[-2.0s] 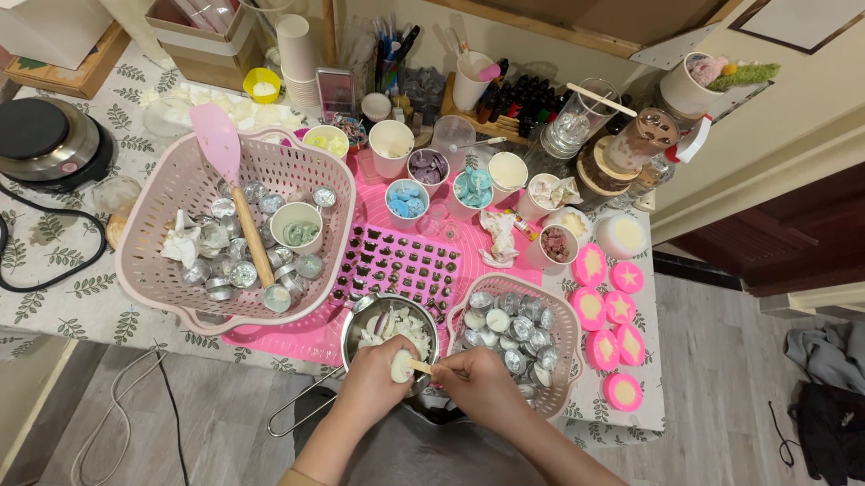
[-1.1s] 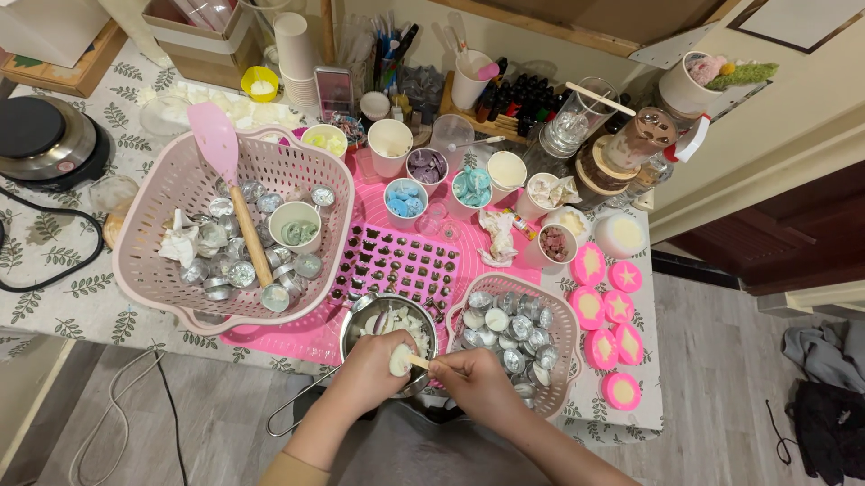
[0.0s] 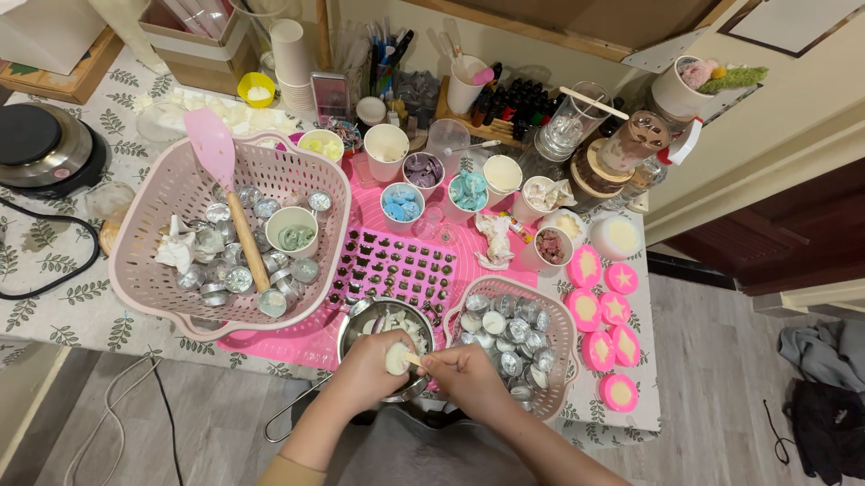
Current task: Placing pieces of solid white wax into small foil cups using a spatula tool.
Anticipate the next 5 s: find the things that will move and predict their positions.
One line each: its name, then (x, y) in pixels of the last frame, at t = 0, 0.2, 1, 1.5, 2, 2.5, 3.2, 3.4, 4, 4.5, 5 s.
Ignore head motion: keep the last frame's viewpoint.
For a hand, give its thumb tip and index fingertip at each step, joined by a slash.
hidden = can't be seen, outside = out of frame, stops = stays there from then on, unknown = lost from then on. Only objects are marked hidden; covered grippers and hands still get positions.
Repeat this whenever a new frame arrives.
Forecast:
flat wooden stick: (414, 359) (419, 346) (416, 346) (421, 350) (419, 346) (419, 354) (421, 342) (421, 341) (423, 349) stops
small foil tealight cup: (397, 358) (402, 342) (399, 342) (404, 343) (408, 341) (411, 345) (408, 339) (409, 338) (407, 349) stops
left hand: (412, 371)/(410, 357) (417, 359)/(411, 331) (385, 326)/(406, 331) (395, 326)/(411, 336) (397, 324)/(411, 324) (393, 326)/(412, 333) (394, 333)/(406, 326) (395, 331)/(404, 322) (392, 341)/(405, 335) (391, 350)/(407, 331) (393, 352)/(406, 333)
right hand: (426, 363)/(419, 378) (429, 354)/(420, 368) (422, 356)/(419, 354) (427, 359)/(425, 347) (425, 350)/(420, 369) (423, 359)/(420, 379) (427, 348)/(426, 362) stops

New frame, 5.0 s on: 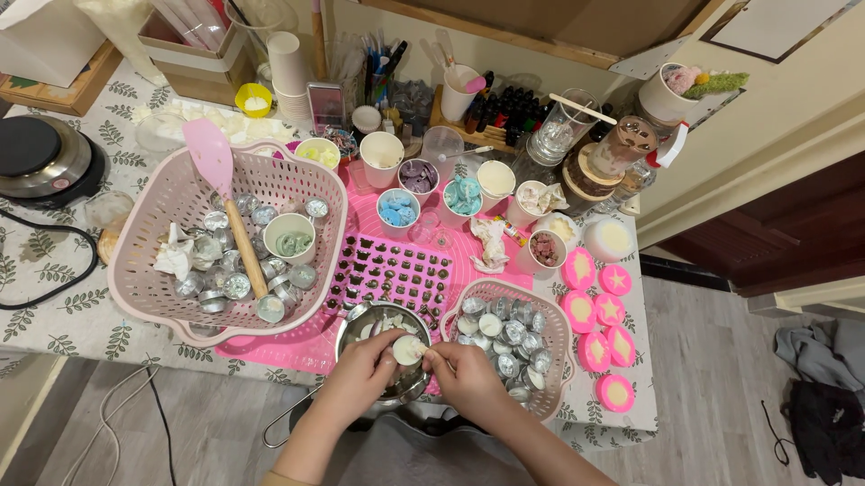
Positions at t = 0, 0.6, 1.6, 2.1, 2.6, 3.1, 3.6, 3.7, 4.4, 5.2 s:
flat wooden stick: (422, 351) (422, 348) (419, 356) (421, 360) (415, 359) (413, 353) (419, 347) (427, 349) (394, 362) (413, 358)
small foil tealight cup: (407, 350) (406, 347) (404, 355) (407, 359) (400, 360) (390, 350) (379, 343) (378, 345) (379, 355) (363, 348)
left hand: (392, 353)/(405, 335) (393, 353)/(403, 331) (426, 367)/(414, 352) (417, 379)/(417, 365) (399, 394)/(409, 370) (401, 365)/(395, 337) (367, 350)/(377, 331) (388, 365)/(384, 331) (386, 362)/(383, 340) (377, 367)/(365, 337)
right hand: (428, 355)/(428, 366) (427, 354)/(427, 367) (423, 361)/(427, 373) (426, 367)/(431, 365) (423, 366)/(423, 366) (423, 360)/(421, 366) (428, 359)/(429, 359) (434, 356)/(429, 352) (407, 367)/(400, 377) (421, 369)/(422, 362)

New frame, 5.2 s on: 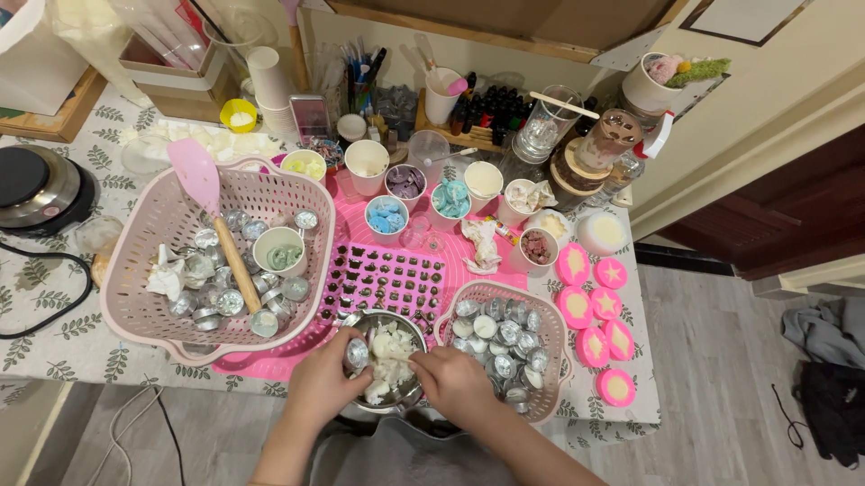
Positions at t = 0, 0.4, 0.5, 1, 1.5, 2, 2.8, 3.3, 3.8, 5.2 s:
flat wooden stick: (407, 360) (416, 361) (412, 351) (460, 360) (505, 369) (536, 362) (485, 334) (411, 352) (410, 360) (411, 345)
small foil tealight cup: (357, 354) (362, 341) (360, 337) (376, 322) (457, 348) hidden hidden hidden hidden hidden
small foil tealight cup: (484, 327) (484, 327) (484, 327) (484, 327) (484, 327) (484, 327) (457, 341) (381, 362) (390, 357) (391, 340)
left hand: (372, 372)/(358, 342) (367, 364)/(359, 326) (362, 356)/(360, 316) (394, 335)/(376, 308) (463, 368)/(458, 332) (495, 364)/(493, 331) (471, 361)/(462, 323) (405, 366)/(383, 343) (404, 357)/(396, 343) (373, 330)/(393, 325)
right hand: (415, 371)/(416, 364) (431, 373)/(433, 370) (429, 370)/(431, 366) (436, 393)/(445, 395) (514, 394)/(507, 391) (548, 383)/(537, 385) (503, 351)/(490, 362) (434, 358)/(433, 378) (433, 367)/(433, 380) (425, 352)/(418, 369)

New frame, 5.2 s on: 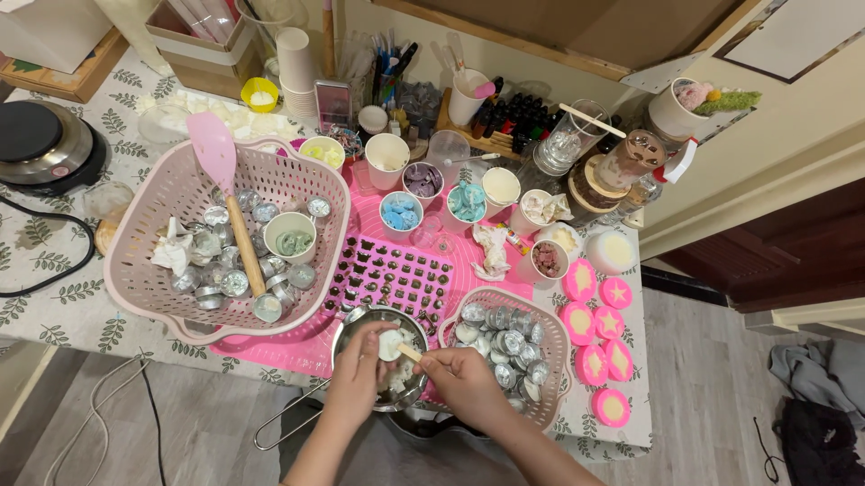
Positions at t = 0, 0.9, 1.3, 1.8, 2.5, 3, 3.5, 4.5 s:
small foil tealight cup: (389, 346) (391, 359) (381, 354) (377, 350) (391, 348) (393, 355) (399, 339) (391, 363)
left hand: (374, 336)/(394, 331) (376, 340)/(400, 352) (392, 374)/(386, 342) (388, 369)/(386, 331) (380, 342)/(396, 333) (381, 343)/(392, 338) (372, 329)/(407, 327) (392, 321)/(403, 353)
right hand: (425, 363)/(416, 379) (413, 371)/(405, 382) (419, 367)/(416, 359) (420, 369)/(420, 375) (420, 368)/(422, 361) (416, 367)/(418, 363) (413, 365)/(416, 358) (414, 371)/(411, 376)

